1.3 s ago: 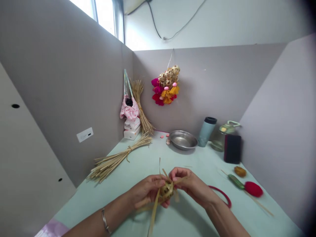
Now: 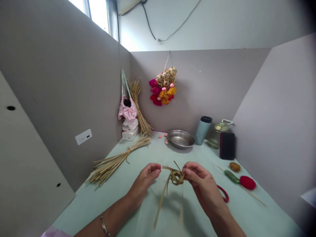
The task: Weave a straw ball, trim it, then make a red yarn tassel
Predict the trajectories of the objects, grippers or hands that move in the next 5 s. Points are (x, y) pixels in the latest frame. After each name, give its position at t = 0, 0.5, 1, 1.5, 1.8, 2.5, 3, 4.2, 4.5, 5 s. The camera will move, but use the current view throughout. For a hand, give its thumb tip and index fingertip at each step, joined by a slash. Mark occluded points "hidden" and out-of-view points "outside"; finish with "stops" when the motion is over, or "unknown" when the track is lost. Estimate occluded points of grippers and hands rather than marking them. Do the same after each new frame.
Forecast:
woven straw ball with loose ends: (177, 177) (175, 179) (165, 177) (165, 177) (164, 174) (163, 176) stops
left hand: (160, 169)/(161, 168) (170, 195)/(166, 162) (167, 179)/(163, 168) (165, 181)/(161, 170) (167, 181)/(160, 169) (166, 181)/(157, 170) (165, 182)/(156, 173) (164, 182)/(157, 175) (165, 182)/(157, 176) (164, 177)/(157, 173)
right hand: (184, 169)/(185, 168) (183, 191)/(181, 195) (171, 184)/(175, 195) (171, 188)/(176, 197) (170, 182)/(171, 189) (171, 181)/(175, 192) (169, 182)/(172, 191) (168, 182)/(171, 195) (168, 183)/(170, 194) (168, 181)/(168, 185)

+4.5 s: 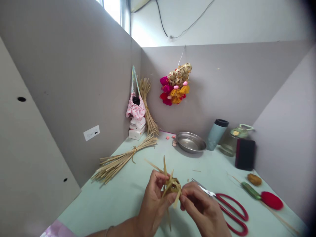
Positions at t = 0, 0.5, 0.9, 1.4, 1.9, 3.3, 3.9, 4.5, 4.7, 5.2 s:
woven straw ball with loose ends: (174, 187) (172, 184) (173, 185) (174, 187) (171, 183) (184, 189) (179, 201) (178, 204) (178, 194) (174, 186)
left hand: (177, 192)/(167, 182) (175, 186)/(167, 179) (178, 186)/(169, 182) (179, 191)/(169, 182) (175, 184)/(166, 178) (176, 182)/(185, 186) (185, 226)/(193, 195) (185, 230)/(188, 198) (180, 205)/(187, 191) (171, 189)/(182, 179)
right hand: (179, 193)/(181, 206) (180, 191)/(179, 195) (180, 191)/(182, 200) (180, 190)/(181, 200) (178, 190)/(176, 189) (190, 180)/(192, 185) (182, 189)/(180, 187) (182, 188)/(182, 186) (182, 186)/(183, 186) (182, 189)/(179, 188)

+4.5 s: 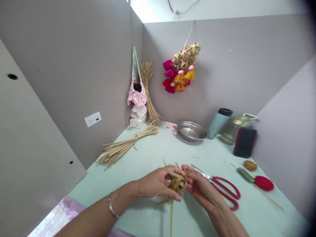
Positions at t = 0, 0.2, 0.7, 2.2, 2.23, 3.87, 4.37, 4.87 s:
woven straw ball with loose ends: (178, 184) (179, 176) (175, 169) (174, 169) (174, 169) (170, 155) (171, 157) (172, 159)
left hand: (184, 205)/(188, 179) (181, 185)/(187, 173) (172, 171)/(183, 163) (179, 178)/(179, 163) (179, 178)/(179, 163) (169, 156)/(171, 153) (169, 159)/(171, 155) (169, 160)/(174, 158)
right hand: (182, 171)/(182, 169) (182, 169)/(183, 169) (182, 172)/(179, 171) (180, 168)/(178, 163) (179, 168)/(177, 163) (240, 137)/(250, 140) (235, 138)/(246, 139) (228, 136)/(233, 136)

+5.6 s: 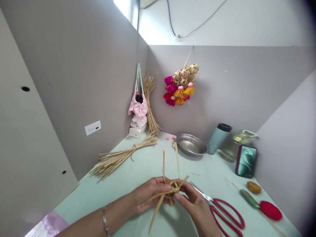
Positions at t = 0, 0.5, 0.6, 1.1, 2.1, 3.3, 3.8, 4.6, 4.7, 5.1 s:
woven straw ball with loose ends: (174, 187) (183, 183) (182, 184) (171, 179) (177, 190) (171, 188) (180, 184) (176, 192) (176, 192) (176, 190)
left hand: (171, 187)/(175, 186) (169, 184)/(168, 174) (171, 188)/(169, 174) (167, 176)/(172, 180) (172, 190)/(176, 183) (175, 204)/(173, 179) (168, 180)/(170, 172) (173, 191)/(176, 184) (173, 191)/(176, 184) (175, 198)/(174, 177)
right hand: (174, 193)/(172, 184) (188, 184)/(183, 182) (187, 185)/(182, 182) (183, 187)/(178, 186) (178, 198)/(178, 184) (177, 200)/(174, 182) (189, 188)/(182, 180) (182, 193)/(178, 188) (182, 192)/(179, 187) (181, 194)/(178, 182)

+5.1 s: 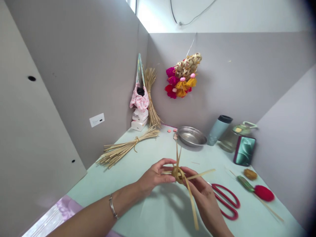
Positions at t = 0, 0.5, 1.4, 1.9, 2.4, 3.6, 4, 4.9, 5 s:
woven straw ball with loose ends: (178, 174) (175, 175) (178, 183) (180, 182) (181, 183) (181, 182) (181, 182) (183, 186) (181, 183)
left hand: (178, 181)/(176, 164) (176, 175)/(174, 167) (180, 190)/(175, 167) (181, 186)/(178, 175) (180, 182)/(179, 174) (179, 185)/(179, 172) (179, 182)/(179, 174) (180, 183)/(181, 176) (180, 182)/(181, 176)
right hand: (184, 178)/(180, 168) (180, 178)/(176, 169) (200, 183)/(191, 174) (200, 182)/(194, 176) (202, 180)/(196, 175) (197, 191)/(189, 185) (196, 186)/(191, 181) (198, 196)/(189, 188) (198, 199)/(187, 189)

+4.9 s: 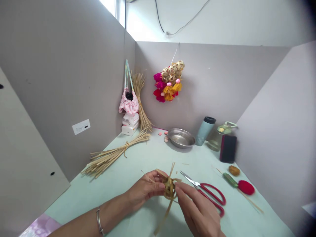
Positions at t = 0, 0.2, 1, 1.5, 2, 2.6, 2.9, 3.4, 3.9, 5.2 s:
woven straw ball with loose ends: (170, 189) (168, 187) (168, 186) (167, 185) (164, 184) (167, 184) (167, 185) (167, 188) (168, 186) (169, 190)
left hand: (167, 187)/(169, 179) (167, 185)/(168, 179) (167, 190)/(167, 178) (167, 191)/(164, 179) (166, 190)/(161, 177) (167, 190)/(163, 178) (166, 191)/(164, 179) (167, 195)/(165, 181) (167, 192)/(164, 180) (169, 196)/(166, 183)
right hand: (184, 198)/(175, 191) (183, 201)/(173, 192) (183, 200)/(173, 188) (179, 184)/(178, 179) unknown

